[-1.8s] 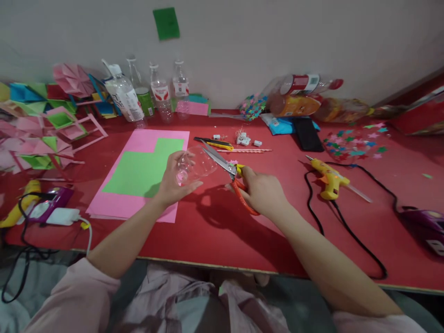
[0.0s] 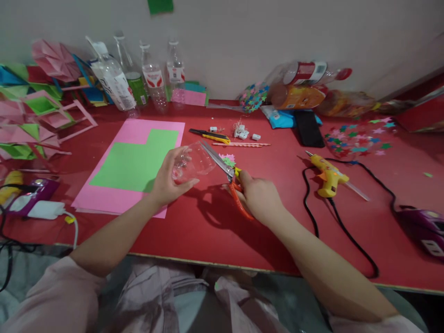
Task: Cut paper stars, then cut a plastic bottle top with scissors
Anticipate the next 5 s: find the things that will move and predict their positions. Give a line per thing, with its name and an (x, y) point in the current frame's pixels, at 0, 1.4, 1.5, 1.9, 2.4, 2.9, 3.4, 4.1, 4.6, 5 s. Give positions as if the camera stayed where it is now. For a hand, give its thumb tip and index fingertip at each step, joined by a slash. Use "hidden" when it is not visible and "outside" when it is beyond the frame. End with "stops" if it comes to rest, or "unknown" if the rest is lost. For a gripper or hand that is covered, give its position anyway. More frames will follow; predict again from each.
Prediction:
clear plastic bottle top: (194, 163) (184, 161) (182, 159) (184, 158) (191, 166) (186, 165) (181, 172) (180, 179) (178, 180) (178, 183)
left hand: (199, 180)/(188, 147) (176, 178)/(184, 152) (173, 174)/(180, 150) (177, 168)/(186, 148) (183, 174)/(191, 156) (173, 168)/(190, 156) (169, 156)/(191, 167) (170, 157)/(191, 175) (169, 156)/(192, 180) (172, 158)/(192, 184)

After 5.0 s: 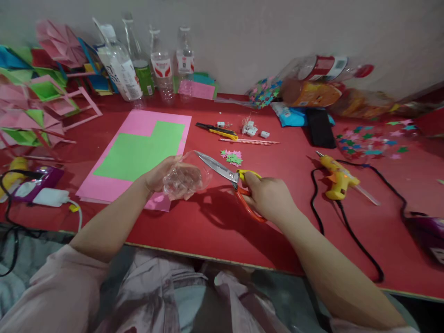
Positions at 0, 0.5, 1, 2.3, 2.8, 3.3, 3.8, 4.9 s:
clear plastic bottle top: (185, 178) (192, 150) (195, 157) (190, 159) (192, 165) (195, 156) (197, 154) (191, 161)
left hand: (181, 151)/(199, 179) (196, 163)/(189, 138) (200, 173)/(197, 143) (191, 181)/(197, 149) (188, 186)/(201, 154) (192, 169)/(192, 137) (198, 169)/(194, 139) (191, 178)/(198, 152)

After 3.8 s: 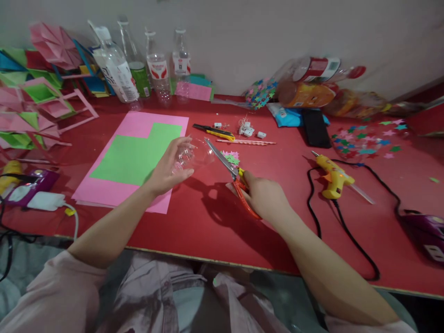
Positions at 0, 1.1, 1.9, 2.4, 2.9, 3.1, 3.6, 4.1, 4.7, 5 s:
clear plastic bottle top: (194, 155) (188, 163) (188, 170) (186, 166) (192, 151) (192, 155) (189, 156) (191, 163) (189, 168) (187, 173)
left hand: (194, 171)/(191, 140) (188, 180)/(194, 153) (185, 186)/(199, 161) (177, 171)/(194, 151) (199, 170)/(188, 140) (198, 174)/(191, 145) (190, 174)/(190, 148) (191, 182)/(198, 155) (181, 182)/(198, 160) (177, 184)/(201, 168)

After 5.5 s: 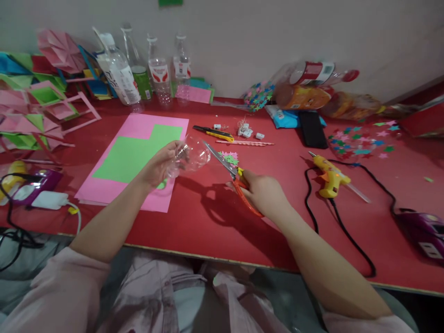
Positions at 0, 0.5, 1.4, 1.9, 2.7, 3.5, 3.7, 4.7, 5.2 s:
scissors with red and yellow handles: (235, 175) (235, 174) (236, 174) (237, 174) (237, 171) (239, 169) (239, 170) (242, 167) (256, 156)
clear plastic bottle top: (189, 156) (194, 157) (193, 163) (190, 168) (187, 150) (189, 148) (189, 144) (194, 152) (203, 161)
left hand: (176, 152)/(185, 149) (197, 168)/(192, 148) (189, 172)/(197, 155) (183, 171)/(198, 160) (181, 150)/(185, 141) (197, 165)/(181, 140) (191, 159)/(181, 138) (201, 166)/(189, 145) (203, 170)/(201, 156)
right hand: (231, 180)/(242, 184) (227, 179)/(241, 182) (229, 179)/(241, 182) (231, 179)/(242, 181) (229, 172)/(241, 181) (228, 172)/(244, 182) (227, 173)/(245, 182) (228, 172)/(243, 183) (240, 164)/(246, 176)

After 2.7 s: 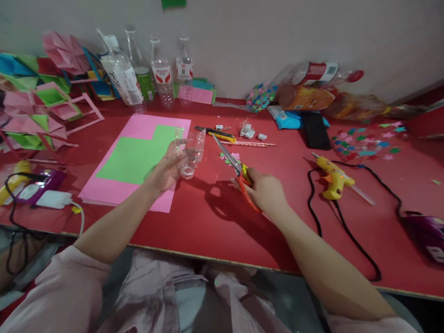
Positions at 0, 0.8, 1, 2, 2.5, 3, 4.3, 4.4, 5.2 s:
scissors with red and yellow handles: (239, 172) (242, 170) (242, 171) (244, 168) (259, 157) (254, 156) (280, 159) (280, 157) (283, 157)
clear plastic bottle top: (189, 151) (192, 149) (192, 144) (197, 153) (206, 162) (218, 170) (243, 157) stops
left hand: (184, 151)/(187, 142) (199, 165)/(183, 141) (194, 159)/(184, 139) (203, 167)/(192, 145) (205, 171)/(203, 157) (215, 187)/(210, 159) (211, 181)/(212, 179) (202, 169)/(204, 170) (195, 197)/(197, 190)
right hand: (232, 173)/(244, 182) (230, 173)/(246, 183) (229, 174)/(247, 183) (231, 173)/(245, 184) (243, 165)/(249, 177) (237, 164)/(244, 177) (258, 163)/(268, 168) (259, 163)/(267, 168) (261, 163)/(268, 173)

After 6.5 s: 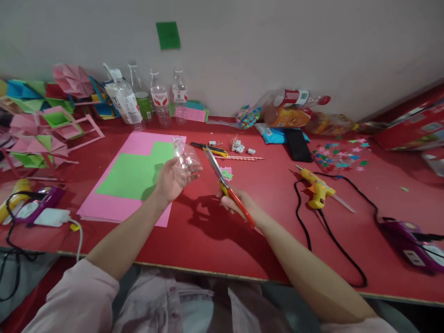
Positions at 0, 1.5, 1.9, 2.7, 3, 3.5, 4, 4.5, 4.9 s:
scissors with red and yellow handles: (223, 184) (221, 192) (219, 195) (216, 197) (215, 199) stops
clear plastic bottle top: (187, 159) (188, 163) (177, 152) (186, 157) stops
left hand: (179, 155)/(191, 157) (199, 174)/(181, 147) (176, 152)/(178, 148) (184, 162)/(187, 144) (180, 158)/(186, 143) (179, 158)/(186, 144) (183, 162)/(185, 144) stops
right hand: (217, 197)/(222, 200) (216, 201)/(221, 210) (218, 207)/(221, 214) (216, 211)/(219, 218) (213, 213)/(218, 219) (212, 212)/(221, 221) (208, 214)/(219, 221) (206, 209)/(220, 221) (203, 210)/(219, 221)

